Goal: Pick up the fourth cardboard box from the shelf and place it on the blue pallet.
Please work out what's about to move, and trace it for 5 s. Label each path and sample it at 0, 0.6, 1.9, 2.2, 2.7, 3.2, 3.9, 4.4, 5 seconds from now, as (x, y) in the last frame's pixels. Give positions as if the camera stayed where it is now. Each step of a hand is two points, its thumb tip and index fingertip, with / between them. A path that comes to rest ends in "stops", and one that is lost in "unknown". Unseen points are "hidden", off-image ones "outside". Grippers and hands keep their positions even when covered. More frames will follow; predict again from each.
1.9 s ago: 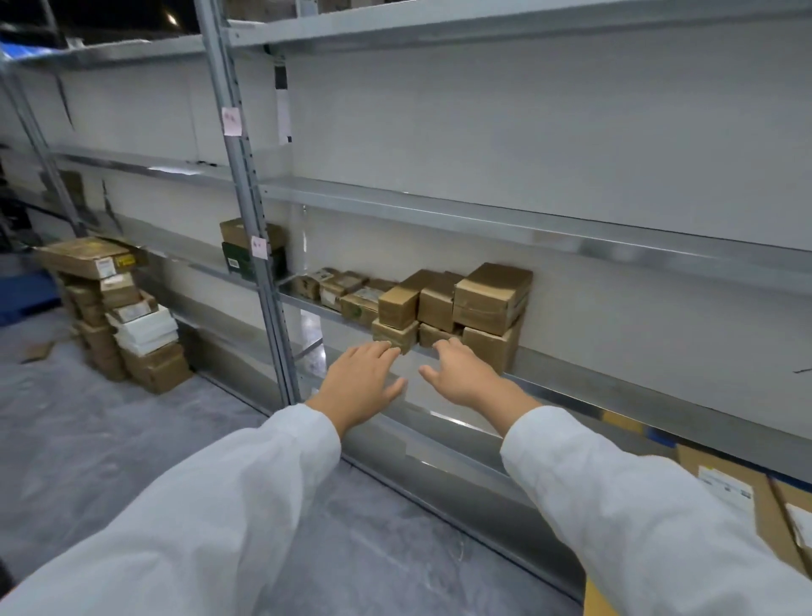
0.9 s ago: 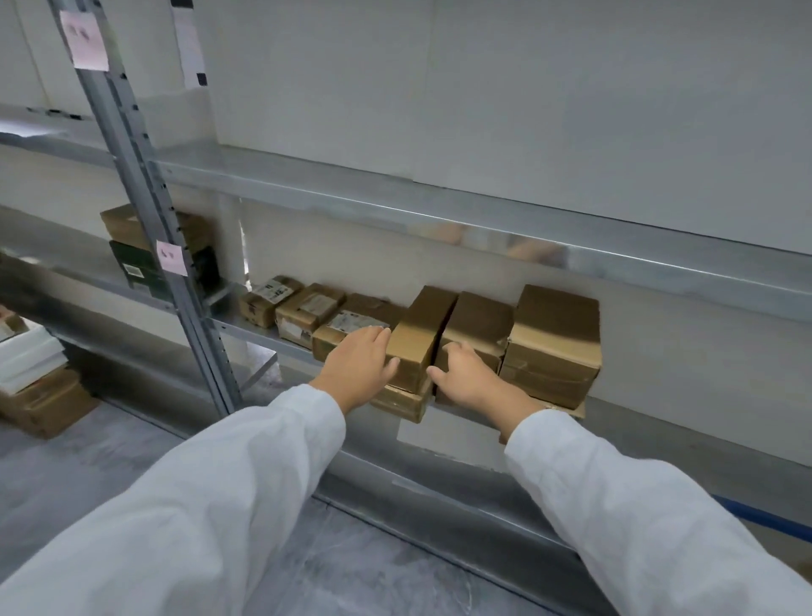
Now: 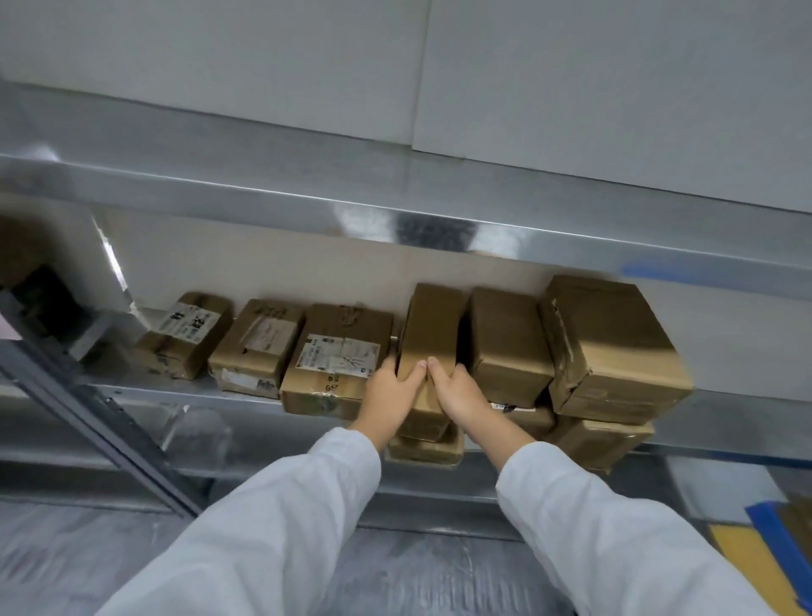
long narrow cardboard box: (429, 356) (459, 426) outside outside outside outside outside outside outside
left hand: (423, 361)/(398, 354) (458, 440)/(431, 414) outside outside outside outside outside outside outside
right hand: (430, 356)/(456, 365) (465, 416)/(486, 417) outside outside outside outside outside outside outside

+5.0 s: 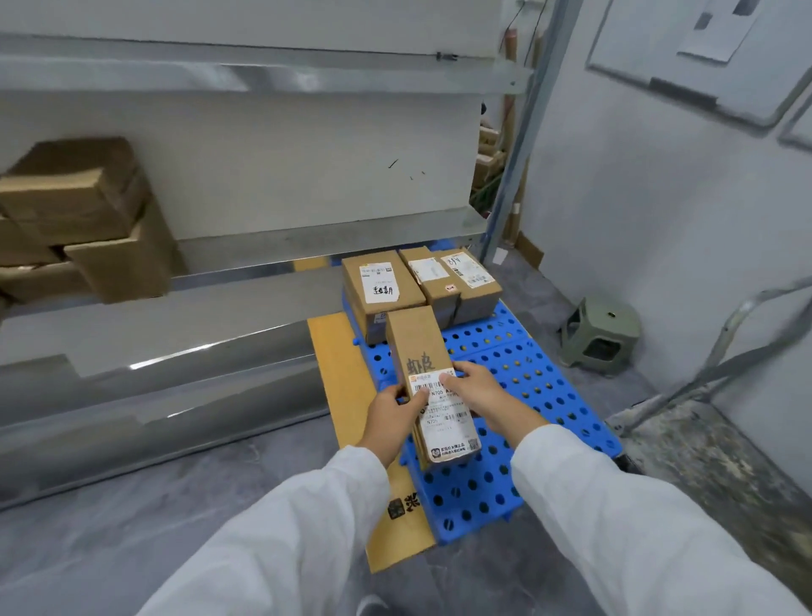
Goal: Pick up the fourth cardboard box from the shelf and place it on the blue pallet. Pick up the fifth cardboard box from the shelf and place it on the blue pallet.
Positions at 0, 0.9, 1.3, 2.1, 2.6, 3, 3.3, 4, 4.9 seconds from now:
long narrow cardboard box: (431, 385) (418, 376) (420, 370) (399, 366) stops
cardboard box with bluish label: (19, 241) (19, 241) (19, 241) (19, 241) (19, 241) (19, 241) (19, 241) (19, 241) (6, 212)
left hand: (424, 388)/(420, 384) (416, 375)/(410, 371) (412, 357)/(387, 346) (167, 285)/(115, 256) outside outside outside outside outside
right hand: (443, 377)/(444, 371) (428, 365)/(429, 363) (434, 335)/(435, 327) (196, 267)/(184, 231) outside outside outside outside outside/(31, 201)

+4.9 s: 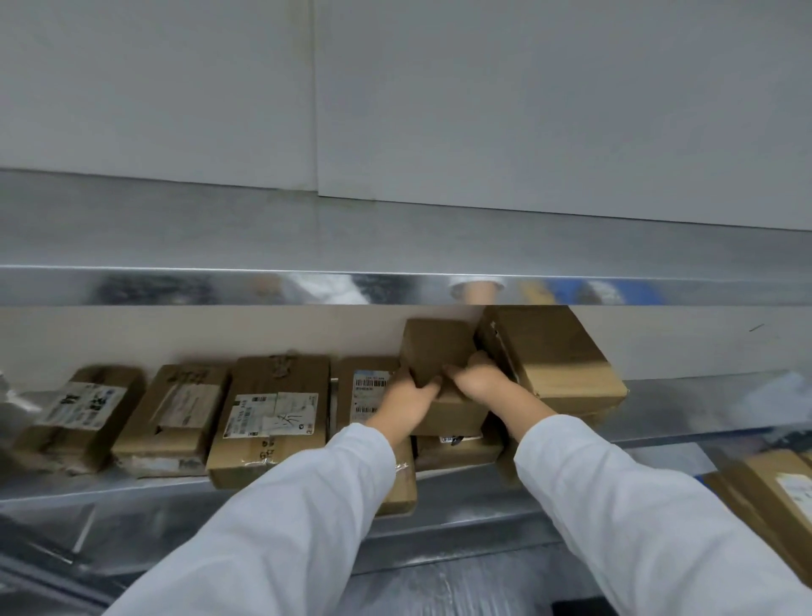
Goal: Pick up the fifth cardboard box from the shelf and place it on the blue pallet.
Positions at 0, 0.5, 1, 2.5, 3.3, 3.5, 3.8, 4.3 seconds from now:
cardboard box with bluish label: (443, 375) (437, 418) outside outside outside outside outside outside
left hand: (439, 378)/(422, 368) (430, 424)/(404, 414) outside/(445, 582) outside outside outside outside outside
right hand: (443, 362)/(457, 360) (460, 399)/(469, 391) (593, 572)/(578, 551) outside outside outside outside outside

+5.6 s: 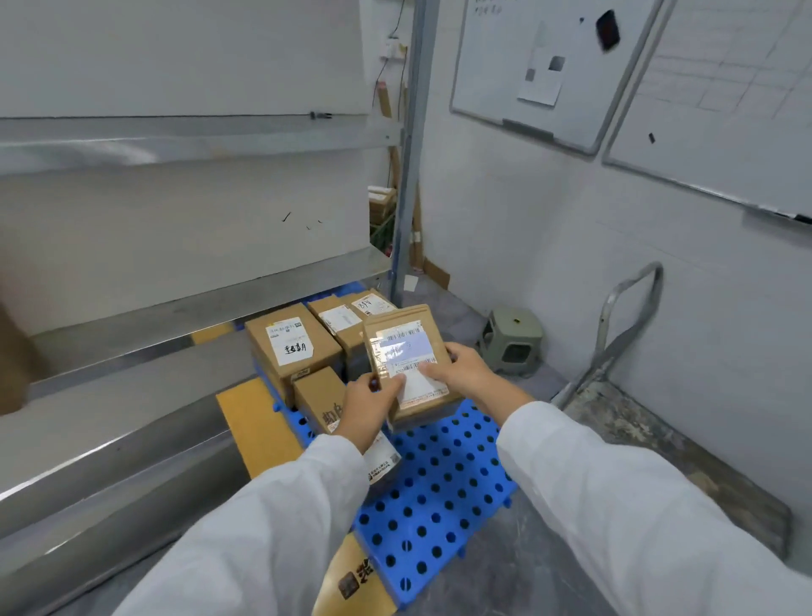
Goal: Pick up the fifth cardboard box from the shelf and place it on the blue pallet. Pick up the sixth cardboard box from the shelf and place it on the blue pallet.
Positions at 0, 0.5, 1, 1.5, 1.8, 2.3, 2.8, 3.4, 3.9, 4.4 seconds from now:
cardboard box with bluish label: (411, 365) (392, 376) (382, 386) (380, 389) (374, 380) stops
left hand: (402, 375)/(393, 374) (387, 378)/(368, 386) (383, 388)/(363, 397) (373, 394)/(362, 393) (359, 374)/(341, 367) (228, 336)/(187, 327) outside outside outside outside
right hand: (421, 366)/(426, 351) (400, 366)/(407, 357) (394, 380)/(397, 373) (391, 383)/(396, 377) (378, 350)/(379, 336) (255, 307)/(249, 286) outside outside outside outside

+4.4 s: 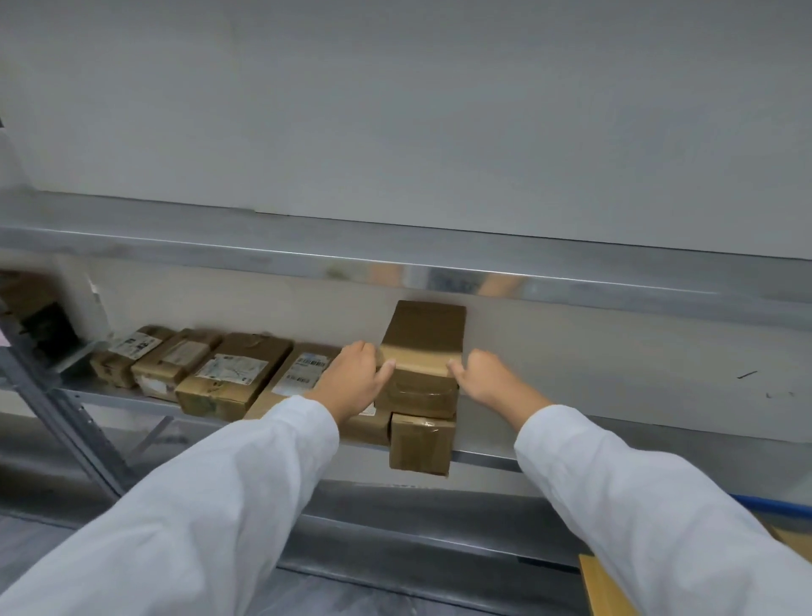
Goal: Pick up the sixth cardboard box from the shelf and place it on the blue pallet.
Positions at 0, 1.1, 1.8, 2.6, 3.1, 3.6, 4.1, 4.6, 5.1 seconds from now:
large creased cardboard box: (422, 357) (432, 359) (410, 471) (387, 523) (392, 522) (396, 509) (472, 583) outside hidden
left hand: (390, 359)/(376, 359) (396, 336)/(388, 337) (369, 478)/(350, 453) (345, 542)/(336, 512) (308, 558)/(338, 514) (305, 548)/(297, 506) (422, 588)/(422, 589) outside unknown
right hand: (453, 359)/(466, 377) (449, 329)/(460, 345) (478, 450)/(459, 452) (389, 502)/(449, 487) (428, 519)/(413, 548) (448, 501)/(463, 503) (515, 593)/(515, 580) outside unknown

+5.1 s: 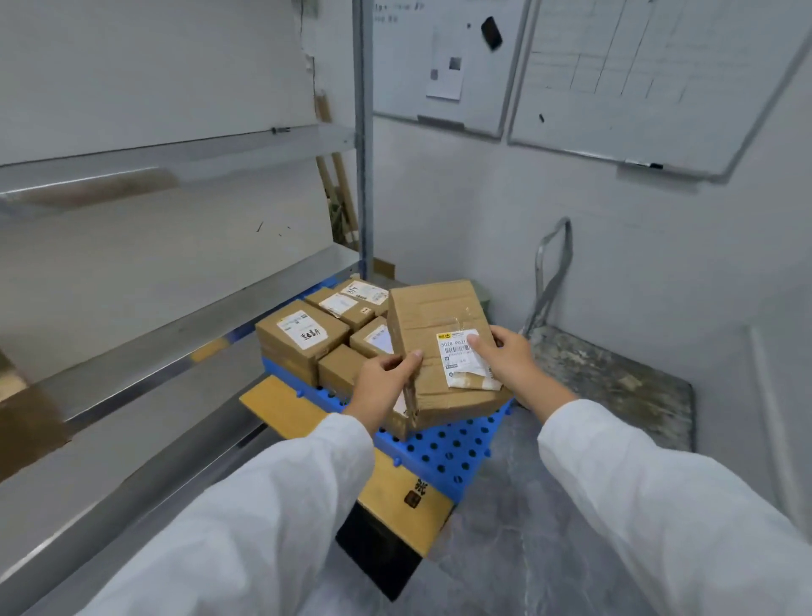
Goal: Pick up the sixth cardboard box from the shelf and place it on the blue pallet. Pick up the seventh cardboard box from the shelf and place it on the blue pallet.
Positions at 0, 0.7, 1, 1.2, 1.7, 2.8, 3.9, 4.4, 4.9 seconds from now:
large creased cardboard box: (447, 352) (505, 306) (474, 299) (454, 296) (435, 308) (438, 310) hidden hidden hidden
left hand: (422, 352)/(420, 358) (488, 309)/(474, 317) (460, 302)/(450, 311) (440, 301)/(425, 308) (421, 314)/(410, 323) (375, 309)/(356, 306) outside unknown
right hand: (472, 333)/(470, 333) (515, 291)/(510, 289) (483, 284)/(479, 284) (461, 283)/(458, 282) (439, 296)/(437, 297) (384, 274)/(373, 272) outside outside unknown

